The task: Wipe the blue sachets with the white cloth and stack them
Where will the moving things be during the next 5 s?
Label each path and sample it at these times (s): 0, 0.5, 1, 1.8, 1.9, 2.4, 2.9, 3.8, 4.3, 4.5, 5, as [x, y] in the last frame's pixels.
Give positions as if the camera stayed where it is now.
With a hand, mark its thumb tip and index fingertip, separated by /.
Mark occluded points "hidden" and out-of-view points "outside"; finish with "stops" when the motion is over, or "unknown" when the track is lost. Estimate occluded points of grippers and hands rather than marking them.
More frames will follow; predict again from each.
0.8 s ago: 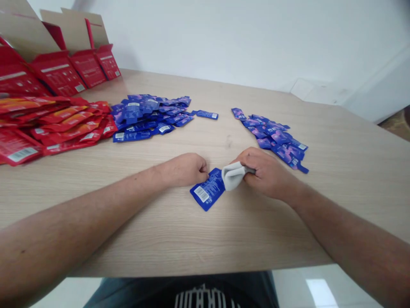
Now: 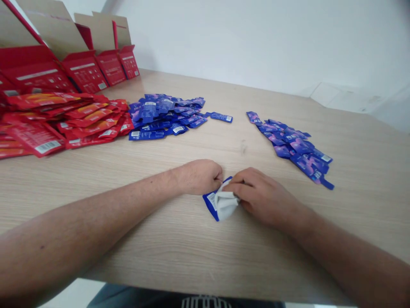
white cloth: [226, 204] [221, 223] [229, 202] [233, 194] [226, 212] [226, 221] [230, 200] [225, 205] [225, 218] [231, 195] [224, 211]
right hand: [238, 196]/[224, 194] [235, 204]/[221, 203] [239, 199]/[226, 197] [245, 192]/[233, 191] [241, 197]/[228, 197] [239, 202]/[226, 201] [241, 197]/[231, 195] [239, 197]/[230, 195] [238, 202]/[230, 201] [242, 194]/[235, 193] [238, 199]/[230, 198]

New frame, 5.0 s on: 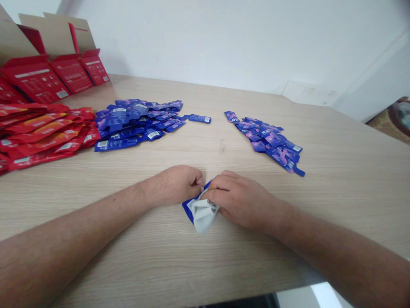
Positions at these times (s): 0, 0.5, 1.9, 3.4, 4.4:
white cloth: [204, 215] [209, 219] [205, 215] [207, 208] [212, 202]
right hand: [218, 200]/[210, 201] [219, 203]/[211, 203] [218, 202]/[211, 202] [221, 199]/[215, 199] [223, 199]/[218, 199]

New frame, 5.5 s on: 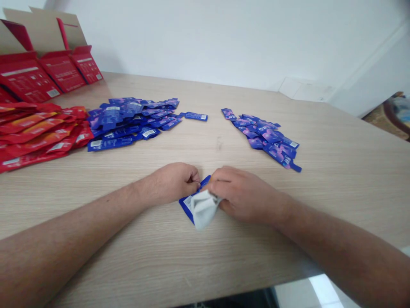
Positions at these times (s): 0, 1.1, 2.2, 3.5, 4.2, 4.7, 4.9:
white cloth: [204, 209] [225, 161] [210, 189] [204, 215] [205, 210] [201, 230] [207, 203]
blue sachet: [193, 201] [198, 186] [202, 205] [198, 199] [196, 200] [199, 198] [197, 205]
left hand: [197, 186]/[195, 190] [196, 178]/[189, 173] [196, 185]/[195, 190] stops
right hand: [218, 197]/[211, 198] [233, 165]/[226, 159] [223, 185]/[215, 183] [216, 204]/[211, 204] [215, 206]/[211, 205] [214, 207]/[209, 208] [216, 203]/[212, 202]

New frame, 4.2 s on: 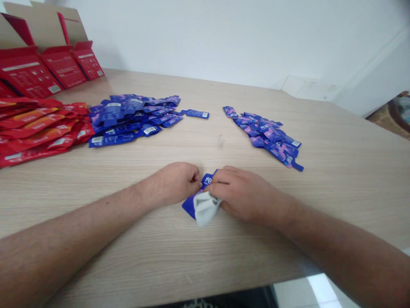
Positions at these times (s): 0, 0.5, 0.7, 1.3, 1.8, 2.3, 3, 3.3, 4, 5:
white cloth: [206, 208] [201, 227] [208, 201] [206, 206] [203, 224] [206, 204] [207, 201] [205, 210] [207, 202] [207, 203]

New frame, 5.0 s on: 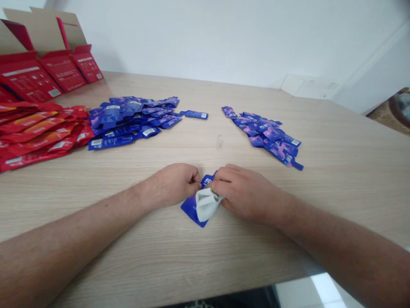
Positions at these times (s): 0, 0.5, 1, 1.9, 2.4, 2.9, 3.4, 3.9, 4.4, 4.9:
white cloth: [207, 204] [203, 219] [206, 207] [206, 203] [203, 221] [207, 202] [204, 218] [206, 209] [205, 207] [206, 211]

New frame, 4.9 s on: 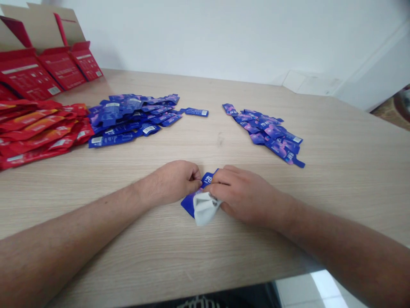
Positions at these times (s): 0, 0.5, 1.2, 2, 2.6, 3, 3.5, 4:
white cloth: [206, 208] [201, 224] [200, 216] [215, 179] [216, 182] [213, 183] [210, 184] [207, 184]
blue sachet: [196, 196] [197, 195] [193, 196] [193, 198] [125, 146] [112, 145] stops
left hand: [197, 183]/[197, 187] [197, 183]/[198, 188] [198, 183]/[197, 188] [191, 180]/[190, 184] [123, 132]/[119, 133] [161, 143]/[159, 144] [175, 145]/[173, 147] [199, 119]/[205, 104]
right hand: [218, 197]/[213, 196] [212, 206]/[202, 205] [209, 202]/[197, 201] [227, 177]/[216, 175] [228, 178]/[216, 176] [225, 178]/[214, 176] [221, 180]/[210, 175] [219, 181]/[208, 174]

